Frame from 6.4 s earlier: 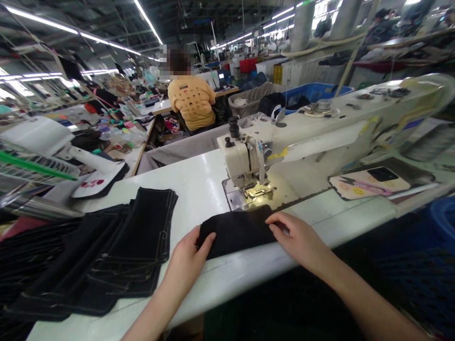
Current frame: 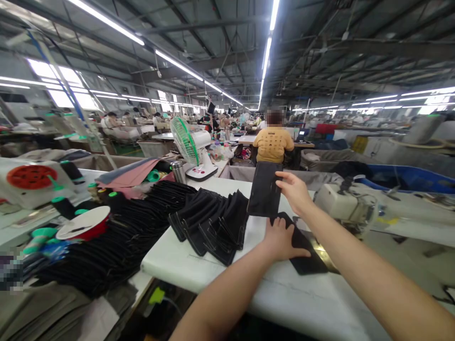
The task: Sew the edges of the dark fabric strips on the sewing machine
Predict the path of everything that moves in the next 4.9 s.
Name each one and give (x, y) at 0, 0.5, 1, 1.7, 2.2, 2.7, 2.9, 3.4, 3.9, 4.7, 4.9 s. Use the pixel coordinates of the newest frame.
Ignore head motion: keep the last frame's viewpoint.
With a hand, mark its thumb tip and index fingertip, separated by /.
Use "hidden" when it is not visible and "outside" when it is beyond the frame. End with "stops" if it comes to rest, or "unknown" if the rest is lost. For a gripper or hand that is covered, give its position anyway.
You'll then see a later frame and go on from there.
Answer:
dark rectangular fabric strip: (265, 190) (272, 198) (271, 207) (267, 206) (256, 195) (258, 174) (256, 174) (268, 161) (280, 157) outside outside
left hand: (315, 255)/(293, 228) (314, 254)/(294, 228) (311, 253)/(296, 225) (315, 255)/(292, 227) (314, 254)/(293, 226) (312, 252)/(294, 224) (313, 253)/(294, 224) (307, 244)/(294, 223) (304, 241)/(294, 221) (307, 244)/(294, 221) (309, 247)/(295, 222)
right hand: (275, 183)/(276, 174) (279, 188)/(279, 179) (272, 193)/(267, 185) (269, 195)/(266, 192) (266, 186)/(261, 179) (266, 177)/(263, 168) (267, 177)/(263, 168) (269, 169)/(270, 153) (280, 161)/(284, 145) outside outside/(442, 265)

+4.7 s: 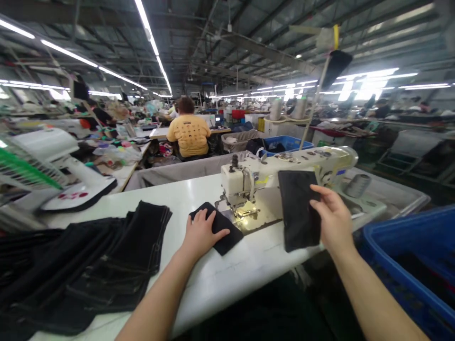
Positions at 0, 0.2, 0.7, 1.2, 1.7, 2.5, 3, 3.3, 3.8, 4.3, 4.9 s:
dark folded fabric strip: (218, 226) (219, 226) (224, 230) (229, 223) (229, 219) (228, 218) (228, 213) (227, 212) (221, 205) (208, 222) (210, 238)
dark rectangular fabric strip: (299, 209) (302, 228) (291, 220) stops
left hand: (226, 229)/(214, 212) (228, 231)/(215, 213) (233, 239)/(223, 215) (238, 234)/(232, 210) (235, 226)/(232, 205) (233, 222)/(231, 206) (241, 241)/(245, 232) (239, 238)/(242, 230) (233, 221)/(235, 216) (232, 225)/(235, 223) (241, 231)/(241, 229)
right hand: (307, 201)/(307, 188) (298, 208)/(293, 200) (246, 249)/(238, 244) (249, 243)/(243, 239) (248, 236)/(241, 232) (246, 234)/(240, 229) (248, 235)/(241, 230) (247, 232)/(241, 228) (243, 227)/(240, 222) (246, 232)/(241, 226) (243, 235)/(242, 233)

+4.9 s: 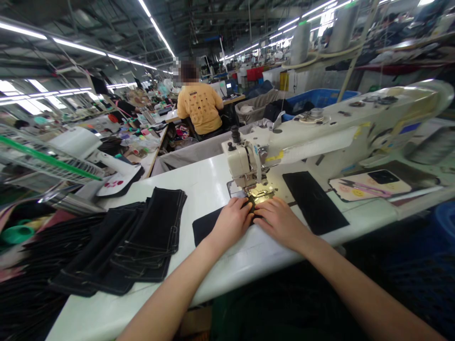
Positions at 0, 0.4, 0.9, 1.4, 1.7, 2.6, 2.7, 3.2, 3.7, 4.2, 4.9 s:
dark folded fabric strip: (219, 222) (218, 221) (223, 220) (220, 205) (219, 203) (238, 221) (237, 217) (230, 221) (230, 220) (230, 222) (228, 226)
left hand: (252, 214)/(253, 211) (251, 214)/(253, 210) (254, 231)/(259, 223) (248, 209)/(251, 206) (244, 204)/(249, 200) (225, 205)/(222, 204) (221, 208)/(216, 208) (246, 216)/(257, 206) (242, 209)/(250, 196) (247, 212)/(249, 198) (243, 212)/(241, 209)
right hand: (254, 219)/(253, 216) (254, 219)/(254, 215) (259, 223)/(254, 218) (253, 210)/(251, 203) (253, 211)/(252, 202) (269, 212)/(256, 207) (271, 219)/(255, 217) (273, 224)/(260, 221) (257, 210)/(258, 210) (257, 220)/(263, 224) (255, 224)/(264, 230)

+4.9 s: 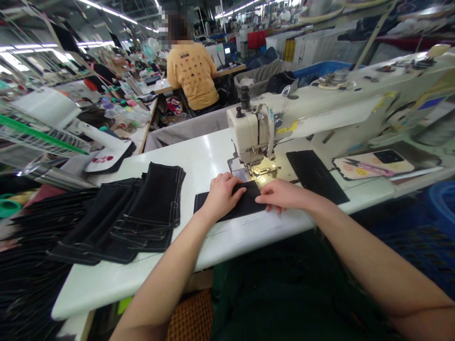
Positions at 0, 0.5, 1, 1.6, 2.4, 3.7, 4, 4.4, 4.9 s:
dark folded fabric strip: (229, 202) (226, 210) (226, 210) (228, 210) (234, 219) (230, 203) (228, 201) (230, 202) (225, 195)
left hand: (244, 188)/(242, 186) (247, 183)/(240, 192) (245, 183)/(239, 186) (246, 179)/(239, 184) (243, 197)/(230, 196) (205, 204)/(199, 186) (203, 201)/(203, 184) (224, 198)/(238, 190) (253, 191)/(258, 182)
right hand: (256, 200)/(265, 205) (258, 197)/(267, 203) (260, 195)/(267, 201) (261, 193)/(268, 195) (262, 190)/(264, 185) (264, 192)/(266, 193) (261, 199)/(260, 193) (262, 205)/(257, 206) (261, 200)/(256, 199)

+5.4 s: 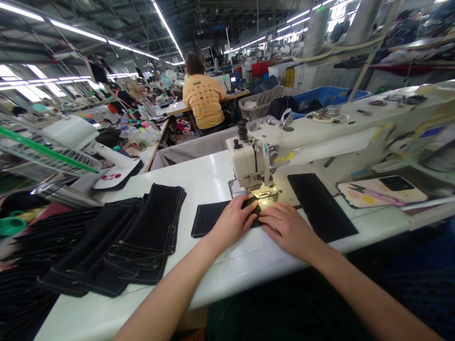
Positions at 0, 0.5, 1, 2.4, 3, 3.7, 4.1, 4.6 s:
dark folded fabric strip: (225, 217) (225, 215) (224, 211) (260, 244) (260, 241) (249, 216) (246, 216) (256, 249)
left hand: (255, 215)/(258, 204) (254, 217)/(258, 205) (254, 227)/(261, 220) (251, 212)/(256, 206) (253, 224)/(259, 216) (252, 224)/(256, 214) (251, 226)/(253, 210) (263, 267)/(265, 239)
right hand: (263, 225)/(256, 222) (263, 224)/(257, 220) (263, 224)/(255, 218) (258, 227)/(255, 219) (262, 230)/(258, 223) (257, 217)/(253, 210) (259, 219)/(252, 211) (271, 239)/(265, 235)

